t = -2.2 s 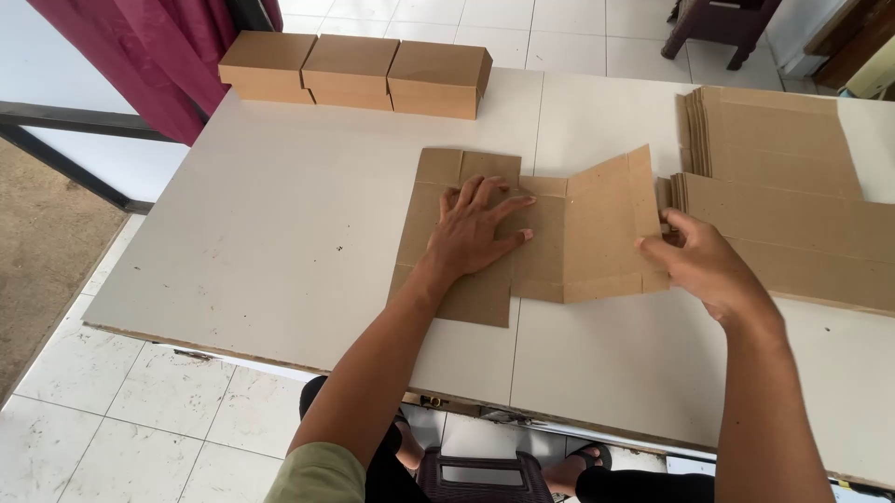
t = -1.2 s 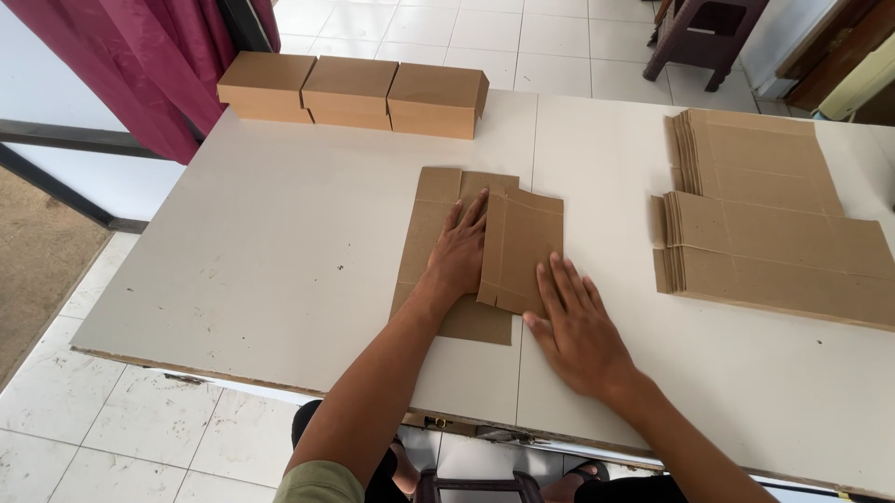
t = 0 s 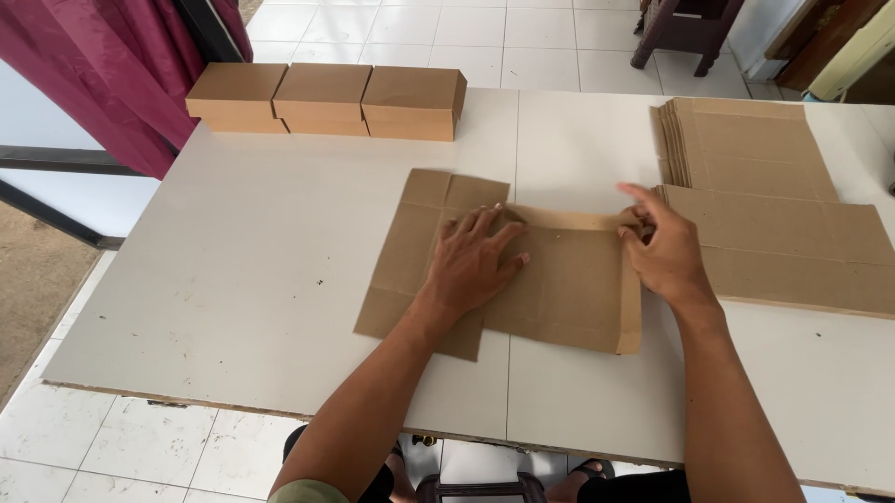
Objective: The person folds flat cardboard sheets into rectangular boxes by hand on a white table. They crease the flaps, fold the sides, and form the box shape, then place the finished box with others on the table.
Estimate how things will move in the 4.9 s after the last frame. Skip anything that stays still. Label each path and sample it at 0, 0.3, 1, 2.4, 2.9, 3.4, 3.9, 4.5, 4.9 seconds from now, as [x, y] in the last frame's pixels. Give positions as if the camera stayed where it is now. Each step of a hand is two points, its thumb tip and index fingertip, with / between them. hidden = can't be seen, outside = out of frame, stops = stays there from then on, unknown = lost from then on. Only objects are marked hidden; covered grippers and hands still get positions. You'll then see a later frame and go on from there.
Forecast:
flat brown cardboard box blank: [517, 274] [513, 284] [512, 288] [510, 280] [509, 280] [511, 268] [511, 259] stops
left hand: [522, 255]/[526, 229] [518, 252]/[513, 218] [531, 279]/[543, 244] [522, 274]/[535, 241] [509, 257]/[526, 247] [527, 289]/[539, 255] [515, 328]/[538, 273] [516, 292]/[528, 270] [522, 291]/[514, 274]
right hand: [624, 231]/[621, 187] [603, 244]/[587, 233] [546, 278]/[548, 247] [575, 250]/[569, 249] [571, 251]/[566, 240] [559, 249]/[557, 222] [556, 258]/[557, 229] [555, 295]/[545, 267] [546, 294]/[550, 245]

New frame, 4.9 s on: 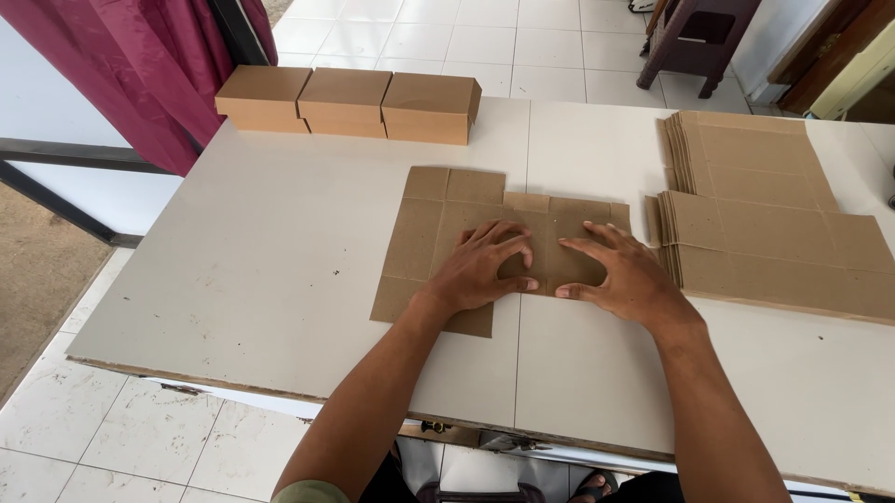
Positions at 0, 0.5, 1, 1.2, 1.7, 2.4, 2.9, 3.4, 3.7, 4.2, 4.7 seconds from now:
left hand: [534, 285]/[526, 268] [525, 272]/[522, 257] [500, 252]/[524, 253] [500, 253]/[524, 254] [450, 228]/[415, 204] [443, 229]/[412, 189] [451, 187]/[449, 200] [469, 228]/[474, 223] [490, 224]/[494, 202] [499, 268]/[487, 230] [445, 307]/[477, 275]
right hand: [556, 290]/[560, 244] [584, 285]/[587, 254] [626, 303]/[605, 259] [621, 303]/[604, 249] [561, 282]/[559, 245] [548, 251]/[537, 246] [559, 246]/[553, 224] [561, 240]/[552, 218] [555, 248]/[551, 218] stops

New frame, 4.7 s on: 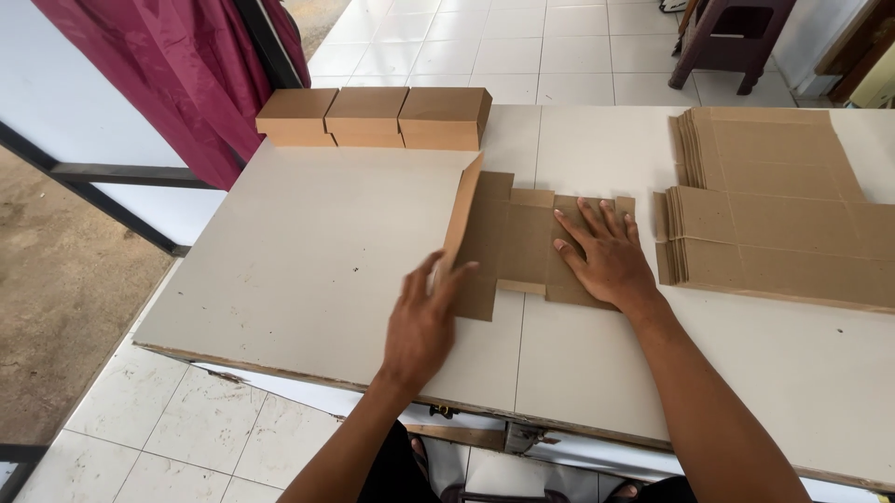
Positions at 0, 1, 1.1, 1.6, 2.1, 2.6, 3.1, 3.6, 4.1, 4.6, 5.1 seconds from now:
flat brown cardboard box blank: [527, 245] [526, 244] [526, 245] [526, 245] [526, 245] [527, 245] [527, 244] [526, 244] [526, 245] [529, 270] [530, 264]
left hand: [446, 296]/[474, 266] [455, 315]/[480, 269] [456, 316]/[484, 273] [455, 313]/[494, 291] [449, 318]/[494, 314] [452, 282]/[485, 297] [493, 267]/[477, 209] [436, 235]/[446, 207] [469, 289]/[470, 242] [480, 223]/[476, 199] [485, 223]/[490, 186]
right hand: [556, 244]/[557, 218] [559, 244]/[557, 218] [558, 244]/[556, 218] [557, 241]/[557, 218] [558, 242]/[558, 217] [558, 241]/[558, 216] [559, 242]/[557, 216] [560, 242]/[558, 216] [559, 244]/[557, 221] [541, 249]/[538, 227] [555, 242]/[558, 218]

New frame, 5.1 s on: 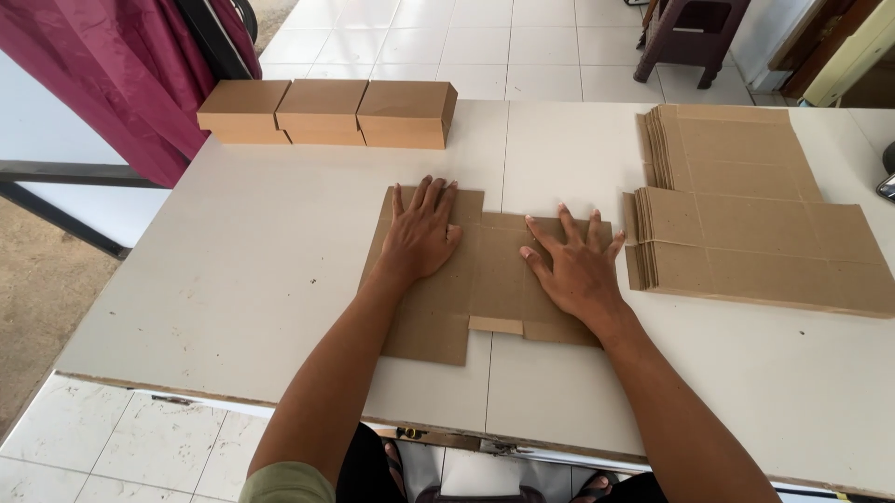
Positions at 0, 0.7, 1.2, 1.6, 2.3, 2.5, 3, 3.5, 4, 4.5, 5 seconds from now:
left hand: [452, 229]/[457, 189] [464, 250]/[466, 233] [466, 262]/[464, 225] [445, 258]/[436, 220] [423, 205]/[418, 190] [422, 210]/[400, 186] [426, 234]/[382, 224] [428, 240]/[379, 214] [393, 186]/[416, 198] [462, 233]/[458, 204] [448, 319]/[439, 274]

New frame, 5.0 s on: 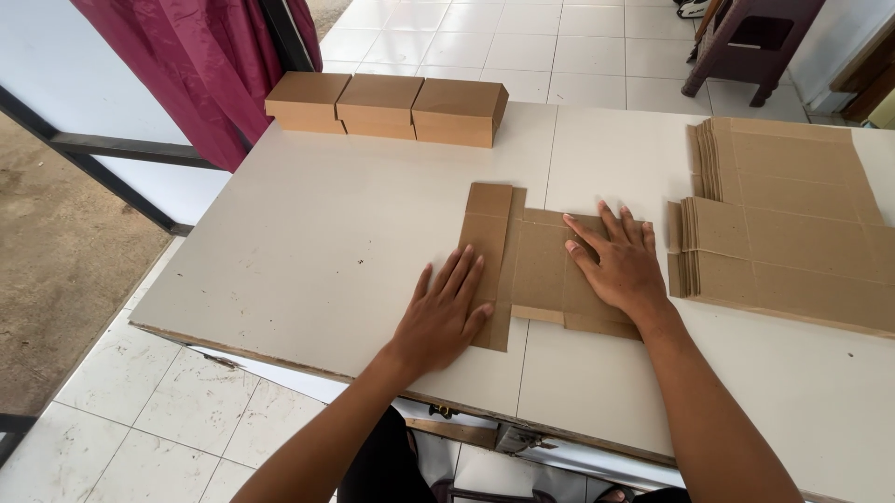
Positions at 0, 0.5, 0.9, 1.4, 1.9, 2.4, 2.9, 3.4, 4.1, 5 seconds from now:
left hand: [489, 305]/[482, 263] [487, 424]/[478, 356] [435, 345]/[456, 311] [405, 309]/[410, 293] [432, 268]/[398, 220] [393, 246]/[409, 279] [473, 345]/[492, 310] [511, 286]/[502, 217] [455, 252]/[468, 241] [559, 297]/[555, 263]

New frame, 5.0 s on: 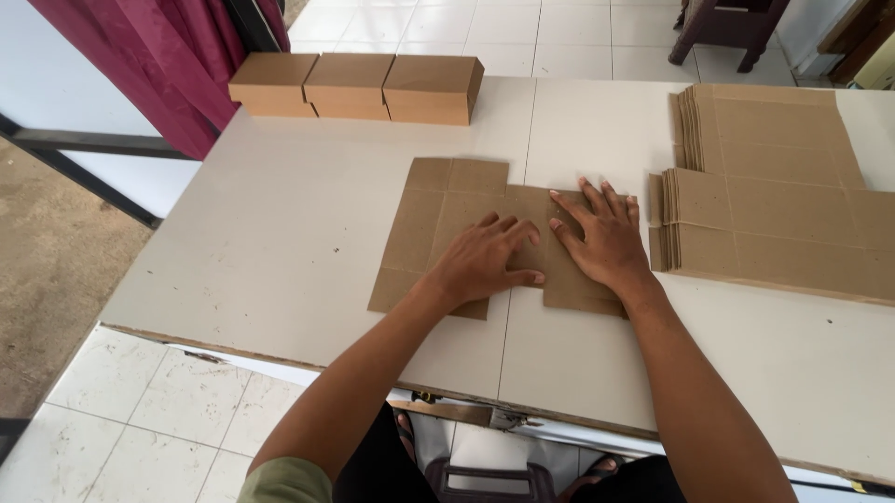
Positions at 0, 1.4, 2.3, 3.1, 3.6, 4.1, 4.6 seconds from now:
left hand: [539, 277]/[535, 242] [513, 286]/[507, 230] [505, 285]/[558, 298] [495, 288]/[534, 300] [489, 286]/[528, 293] [492, 288]/[526, 291] [497, 291]/[530, 288]
right hand: [551, 220]/[552, 197] [587, 287]/[588, 245] [639, 323]/[614, 279] [655, 287]/[622, 259] [624, 309]/[623, 261] [553, 289]/[579, 260] [551, 254]/[577, 227]

